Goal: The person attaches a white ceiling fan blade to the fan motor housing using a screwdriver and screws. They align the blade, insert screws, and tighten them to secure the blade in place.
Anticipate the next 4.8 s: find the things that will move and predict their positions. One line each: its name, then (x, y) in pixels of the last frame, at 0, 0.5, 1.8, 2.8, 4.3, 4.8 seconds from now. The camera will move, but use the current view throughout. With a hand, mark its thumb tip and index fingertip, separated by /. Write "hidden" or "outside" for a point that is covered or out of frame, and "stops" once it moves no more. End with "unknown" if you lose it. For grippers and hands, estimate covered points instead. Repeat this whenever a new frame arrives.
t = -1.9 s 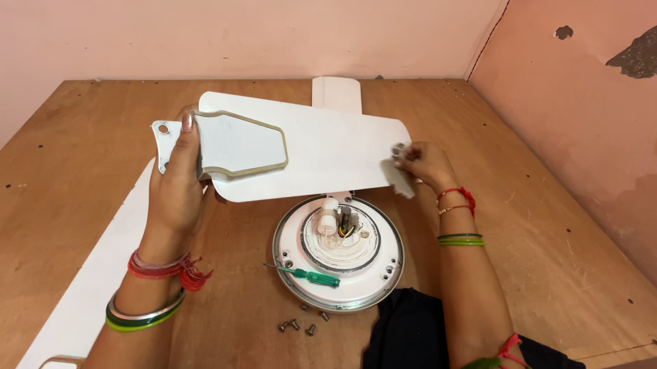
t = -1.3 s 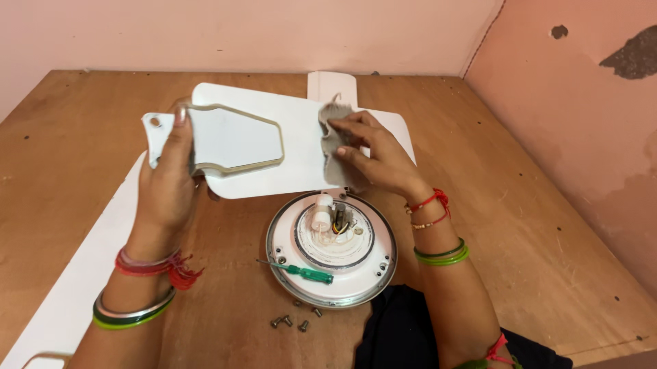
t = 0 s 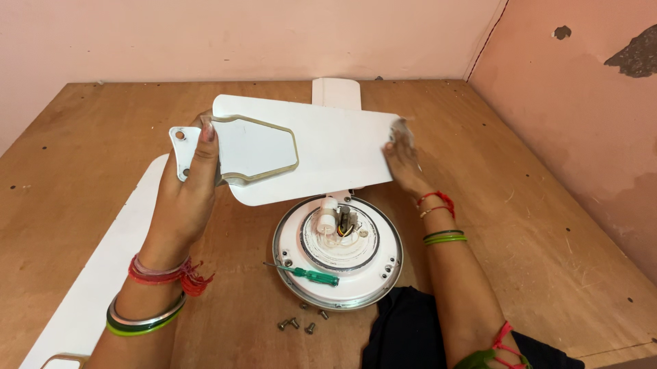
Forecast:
white fan blade with gold trim: (300, 150) (296, 152) (311, 157) (349, 147) (89, 300) (98, 303)
grey cleaning cloth: (400, 133) (359, 145) (364, 103) (375, 164) (371, 168) (371, 169)
left hand: (206, 128)/(232, 114) (196, 123)/(212, 96) (249, 185)/(237, 96) (294, 186)/(290, 135) outside outside
right hand: (387, 142)/(397, 122) (345, 152)/(357, 147) (357, 133)/(362, 91) (376, 181)/(376, 170) stops

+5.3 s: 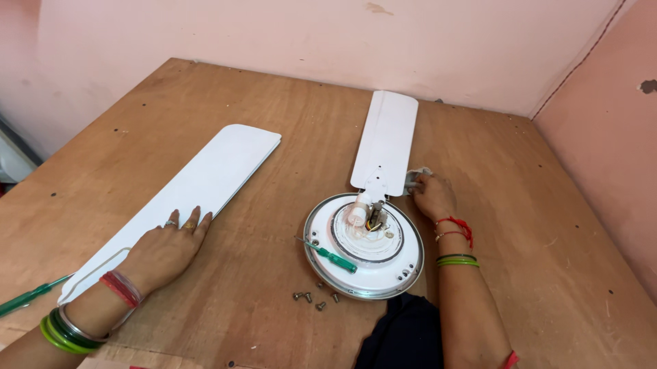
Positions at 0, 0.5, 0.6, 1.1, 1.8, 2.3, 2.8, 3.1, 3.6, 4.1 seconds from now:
white fan blade with gold trim: (177, 203) (176, 194) (172, 192) (181, 183) stops
white fan blade with gold trim: (225, 202) (229, 179) (232, 176) (238, 153) stops
plain white fan blade: (386, 142) (386, 142) (386, 142) (386, 142) (386, 142) (325, 136) (230, 135) (180, 181) (165, 217) (167, 238)
round white fan motor housing: (363, 244) (363, 244) (363, 244) (356, 252) (368, 252) (367, 248) (369, 226) (366, 220) (372, 216) (377, 211)
grey cleaning cloth: (416, 179) (418, 171) (397, 179) (329, 220) (330, 225) (336, 219) (350, 195) (345, 192) (354, 186) (373, 171)
left hand: (187, 239)/(204, 209) (192, 215)/(205, 191) (209, 209)/(219, 189) (323, 244)/(320, 212) (318, 252)/(320, 229) (328, 161)/(329, 157) (281, 174)/(265, 164) (262, 211)/(242, 199) (265, 240)/(247, 221) (319, 265)/(328, 248)
right hand: (413, 190)/(417, 183) (435, 161)/(434, 153) (418, 162)/(414, 155) (334, 234)/(341, 206) (359, 242)/(341, 207) (366, 233)/(342, 204) (370, 205)/(359, 177) (366, 195)/(359, 170) (373, 188)/(370, 166) (396, 170)/(397, 165)

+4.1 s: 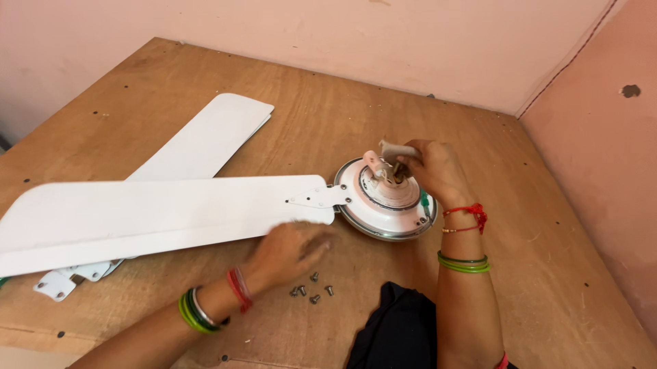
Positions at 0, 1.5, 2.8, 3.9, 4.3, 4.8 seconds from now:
plain white fan blade: (164, 217) (167, 222) (168, 231) (174, 222) (178, 223) (185, 220)
round white fan motor housing: (385, 197) (369, 198) stops
grey cleaning cloth: (396, 152) (447, 261) stops
small green screwdriver: (425, 203) (424, 185) (348, 175) (338, 183) stops
left hand: (325, 250)/(333, 233) (296, 225)/(308, 204) (319, 232)/(314, 191) (319, 232)/(317, 195) (316, 230)/(319, 198) (314, 229)/(319, 199)
right hand: (404, 158)/(404, 153) (438, 199)/(439, 172) (341, 183)/(360, 149) (329, 197)/(345, 166) stops

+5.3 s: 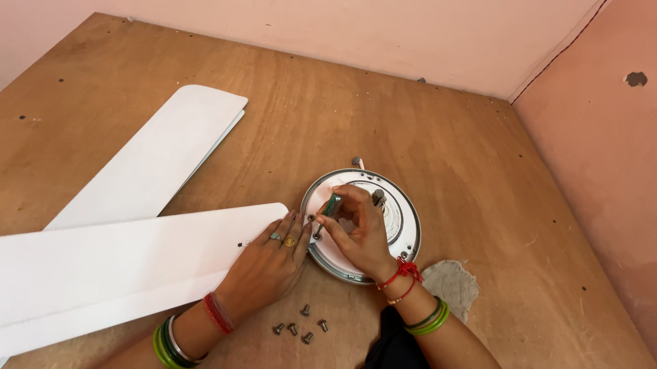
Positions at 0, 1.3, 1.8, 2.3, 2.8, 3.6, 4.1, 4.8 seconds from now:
left hand: (299, 256)/(303, 221) (291, 251)/(316, 233) (301, 255)/(327, 233) (303, 249)/(301, 225) stops
right hand: (319, 219)/(332, 189) (325, 212)/(339, 189) (324, 211)/(337, 186) (324, 210)/(338, 187) (313, 200)/(326, 178) (319, 209)/(330, 191) (319, 213)/(328, 194) (325, 207)/(336, 194)

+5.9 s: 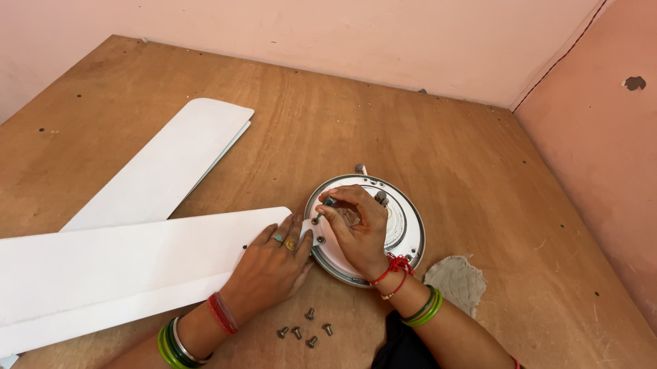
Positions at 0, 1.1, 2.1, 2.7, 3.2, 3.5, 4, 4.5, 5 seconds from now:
small green screwdriver: (326, 205) (329, 208) (326, 206) (328, 204) (327, 207) (329, 219) (322, 224) stops
right hand: (321, 208)/(330, 197) (324, 208)/(338, 199) (331, 206)/(338, 195) (332, 202)/(342, 191) (322, 207)/(337, 196) (328, 211)/(338, 202) (313, 219)/(327, 210) (306, 222)/(327, 210) (320, 217)/(322, 209)

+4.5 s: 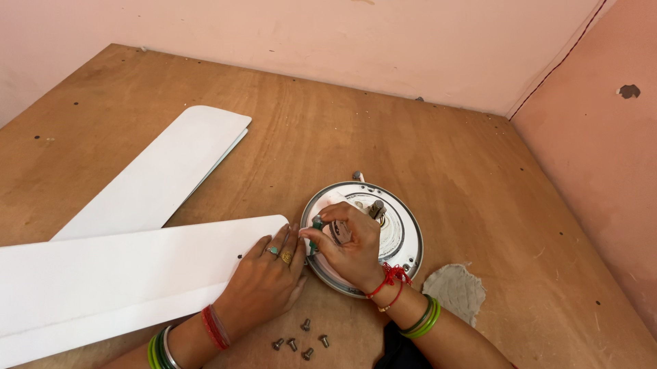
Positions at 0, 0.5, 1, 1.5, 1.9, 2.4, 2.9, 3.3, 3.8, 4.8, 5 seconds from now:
right hand: (303, 232)/(324, 220) (317, 227)/(318, 219) (314, 226)/(321, 221) (311, 226)/(323, 221) (315, 228)/(325, 223) (319, 227)/(326, 224) (315, 227)/(317, 224) (316, 226)/(315, 222) (308, 230)/(314, 223) (305, 235)/(323, 225) (307, 227)/(319, 220)

